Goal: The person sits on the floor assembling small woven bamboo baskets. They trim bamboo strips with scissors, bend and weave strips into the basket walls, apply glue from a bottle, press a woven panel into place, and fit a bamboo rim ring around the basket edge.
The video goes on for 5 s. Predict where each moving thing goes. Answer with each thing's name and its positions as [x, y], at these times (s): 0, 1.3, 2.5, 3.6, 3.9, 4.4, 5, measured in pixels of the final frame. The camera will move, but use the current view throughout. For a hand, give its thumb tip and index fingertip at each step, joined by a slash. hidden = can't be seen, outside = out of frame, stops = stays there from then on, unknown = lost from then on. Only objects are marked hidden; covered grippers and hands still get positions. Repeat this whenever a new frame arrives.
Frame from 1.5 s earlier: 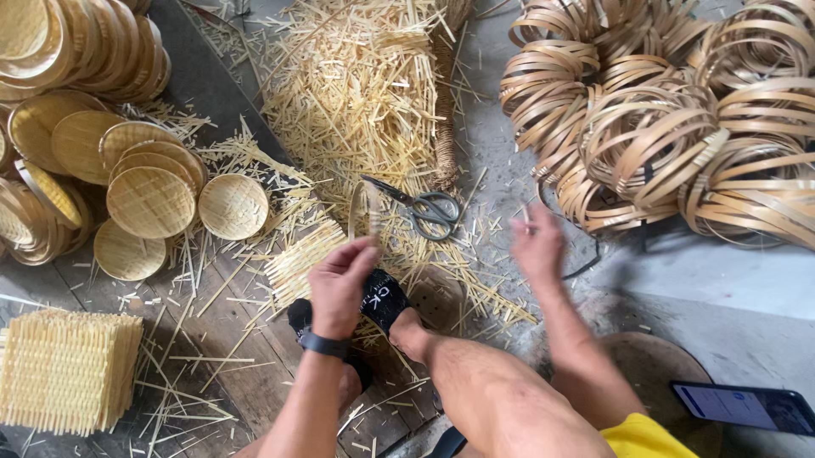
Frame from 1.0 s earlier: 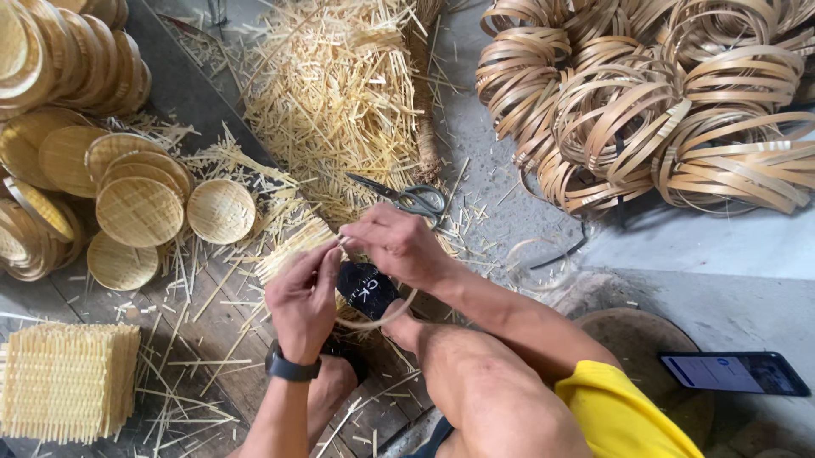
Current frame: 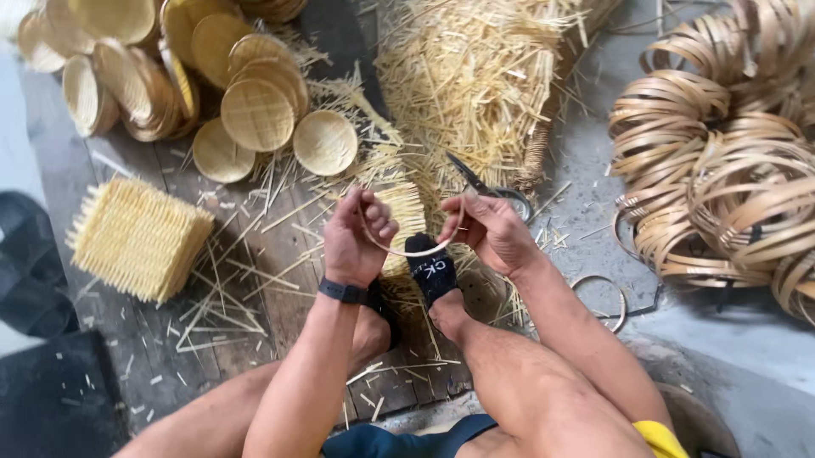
thin bamboo rim ring: [410, 219] [400, 234] [402, 236] [408, 238] [407, 241] [404, 242] [361, 221]
woven bamboo panel: [400, 219] [400, 219] [383, 228] [385, 227] [385, 227] [382, 229] [380, 220]
left hand: [351, 186]/[367, 196] [367, 228]/[363, 224] [390, 209]/[385, 198] [396, 210]/[399, 200] [398, 207]/[398, 203] [399, 203]/[395, 209] [367, 218]/[354, 200]
right hand: [472, 192]/[447, 203] [430, 222]/[434, 217] [403, 263]/[406, 283] [406, 270]/[406, 288] [405, 272]/[410, 285] [423, 214]/[429, 221] [408, 277]/[410, 267]

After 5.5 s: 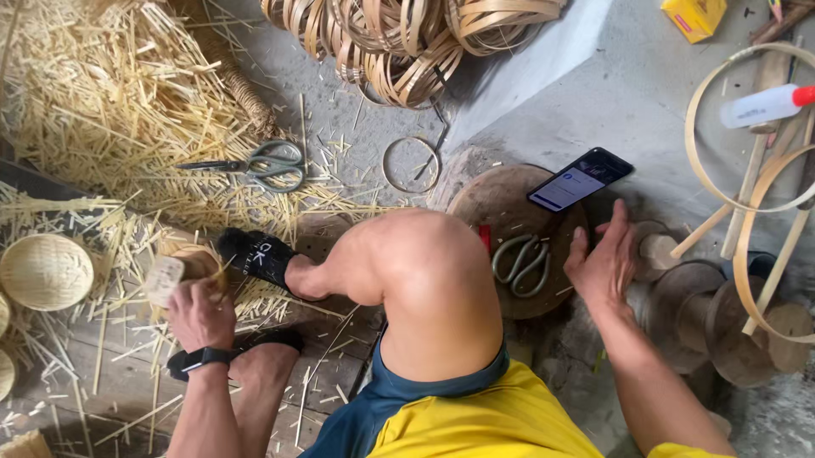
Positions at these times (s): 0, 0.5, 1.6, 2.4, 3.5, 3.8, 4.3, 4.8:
thin bamboo rim ring: hidden hidden hidden hidden [248, 259] [240, 262] [226, 269] [232, 266]
woven bamboo panel: hidden hidden hidden hidden hidden hidden [198, 266] [219, 251]
round wooden mold with handle: [182, 274] [193, 278] [203, 294] [211, 290] [250, 259] [243, 261] [231, 267] [238, 266]
large dark metal scissors: [251, 167] [251, 167] [251, 167] [251, 167] [266, 196] [279, 205] [268, 208] [249, 208]
left hand: [221, 294]/[210, 287] [203, 300]/[195, 297] [215, 286]/[173, 292] [233, 284]/[181, 287] [279, 274]/[236, 249] [268, 279]/[234, 246] [250, 282]/[201, 263] [246, 293]/[232, 251]
right hand: [580, 230]/[624, 198] [569, 215]/[612, 180] [567, 247]/[602, 220] [539, 230]/[549, 204] [318, 210]/[317, 177] [325, 192]/[320, 180] [306, 198]/[310, 190] [300, 207]/[298, 186]

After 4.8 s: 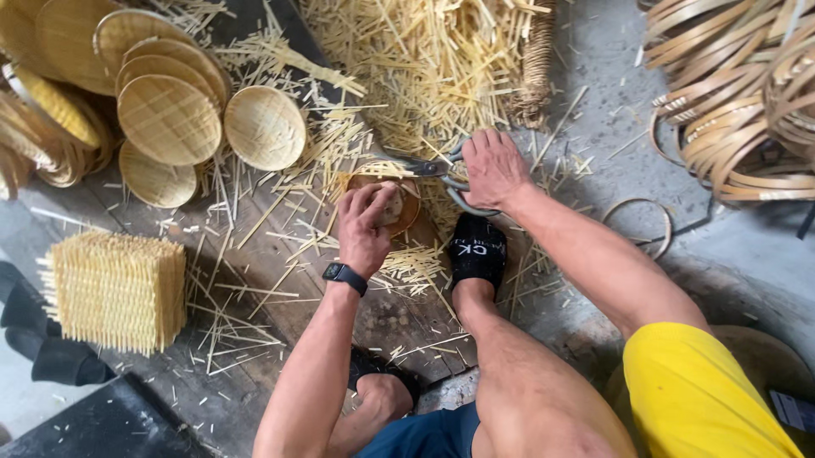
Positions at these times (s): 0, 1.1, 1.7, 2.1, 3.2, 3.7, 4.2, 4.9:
thin bamboo rim ring: [381, 198] [383, 197] [392, 199] [393, 199] [400, 207] [405, 209] [412, 215] [411, 206]
round wooden mold with handle: [386, 202] [381, 198] [394, 199] [393, 199] [399, 208] [402, 210] [411, 218] [407, 203]
large dark metal scissors: [439, 169] [457, 163] [442, 165] [440, 164] [469, 169] [476, 170] [499, 131] [499, 131]
left hand: [376, 227]/[391, 188] [398, 217]/[367, 179] [390, 221]/[387, 178] [413, 216]/[397, 178] [417, 220]/[375, 187] [419, 219]/[381, 195] [392, 197]/[383, 189] [374, 198]/[378, 197]
right hand: [467, 179]/[481, 160] [489, 157]/[499, 150] [468, 172]/[488, 154] [458, 178]/[487, 152] [486, 187]/[511, 166] [495, 175]/[518, 172] [430, 196]/[430, 186] [443, 201]/[441, 204]

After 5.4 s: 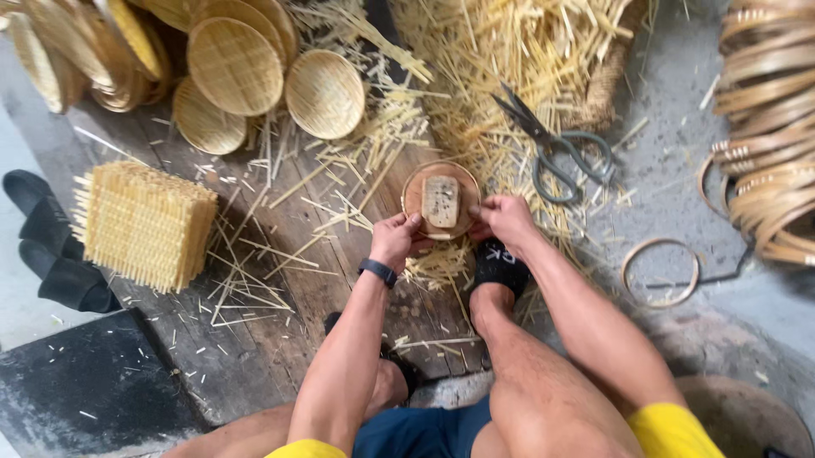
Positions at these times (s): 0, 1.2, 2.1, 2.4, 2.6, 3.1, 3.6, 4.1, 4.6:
thin bamboo rim ring: [441, 200] [324, 108] [351, 91] [351, 91] [351, 91] [360, 97] hidden hidden hidden
woven bamboo panel: hidden [324, 108] [351, 91] [351, 91] [351, 91] [360, 97] hidden hidden hidden
round wooden mold with handle: [441, 200] [484, 211] [440, 202] [416, 206] [404, 223] stops
small woven bamboo dish: [325, 94] [325, 94] [325, 94] [325, 94] [325, 94] [337, 105] hidden hidden hidden
stack of woven bamboo dishes: [237, 55] [237, 55] [237, 55] [237, 55] [237, 55] [237, 55] [240, 39] [257, 30] [270, 9]
left hand: [417, 213]/[425, 217] [240, 80]/[258, 92] [427, 184]/[423, 176] [305, 181]/[279, 163] [307, 171]/[294, 167] [321, 104]/[321, 105] [271, 56]/[198, 52] [271, 44]/[222, 30] [298, 42]/[289, 70]
right hand: [471, 208]/[470, 210] [518, 208]/[500, 199] [470, 192]/[465, 187] [454, 200]/[450, 196] [445, 208]/[441, 203] [481, 228]/[476, 224] [486, 241]/[479, 237] stops

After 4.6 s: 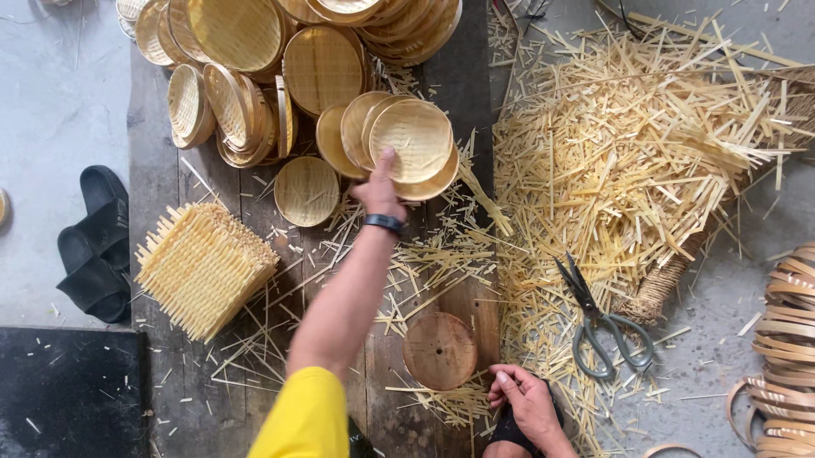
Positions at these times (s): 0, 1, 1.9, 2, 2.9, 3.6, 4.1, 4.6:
small woven bamboo dish: [307, 191] [307, 186] [421, 107] [446, 102] [414, 87] [417, 90] [418, 74] [418, 74]
stack of woven bamboo dishes: [397, 141] [395, 95] [395, 95] [395, 95] [399, 109] [409, 111] [418, 91] [418, 91]
woven bamboo panel: [201, 270] [201, 270] [201, 270] [201, 270] [201, 270] [201, 270] [218, 244] [226, 245]
left hand: [392, 149]/[372, 162] [327, 181]/[298, 188] [388, 123]/[380, 111] [415, 115]/[411, 99] [349, 115]/[367, 123] [364, 130]/[337, 120] [267, 286]/[236, 253] [215, 271]/[209, 270]
right hand: [501, 377]/[491, 371] [504, 368]/[493, 362] [539, 327]/[534, 320] [534, 276]/[540, 280] [433, 89]/[458, 67] [462, 78]/[475, 79] [568, 404]/[566, 385] [567, 412]/[561, 400]

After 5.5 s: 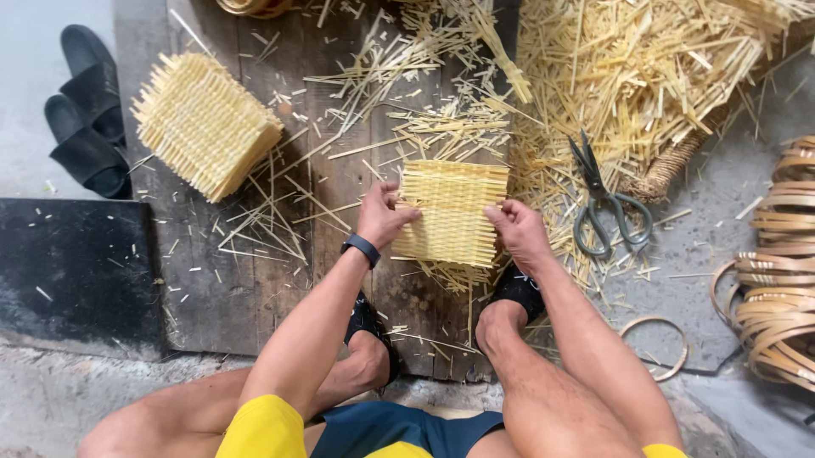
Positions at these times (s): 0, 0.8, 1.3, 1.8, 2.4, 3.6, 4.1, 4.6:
thin bamboo rim ring: [653, 347] [653, 347] [653, 347] [653, 347] [653, 347] [653, 347] [628, 341] hidden
woven bamboo panel: [448, 212] [448, 212] [451, 212] [448, 213] [443, 212] [434, 208] [422, 200] [441, 209]
left hand: [417, 214]/[395, 188] [395, 206]/[388, 179] [405, 205]/[399, 207] [417, 221]/[407, 203] [407, 204]/[399, 201] [416, 255]/[441, 224] [420, 244]/[435, 208] [506, 188]/[505, 196]
right hand: [492, 212]/[492, 208] [480, 217]/[485, 212] [479, 218]/[489, 217] [477, 218]/[489, 218] [475, 215]/[483, 213] [461, 215]/[470, 208] [589, 316]/[614, 325] [548, 308]/[531, 293]

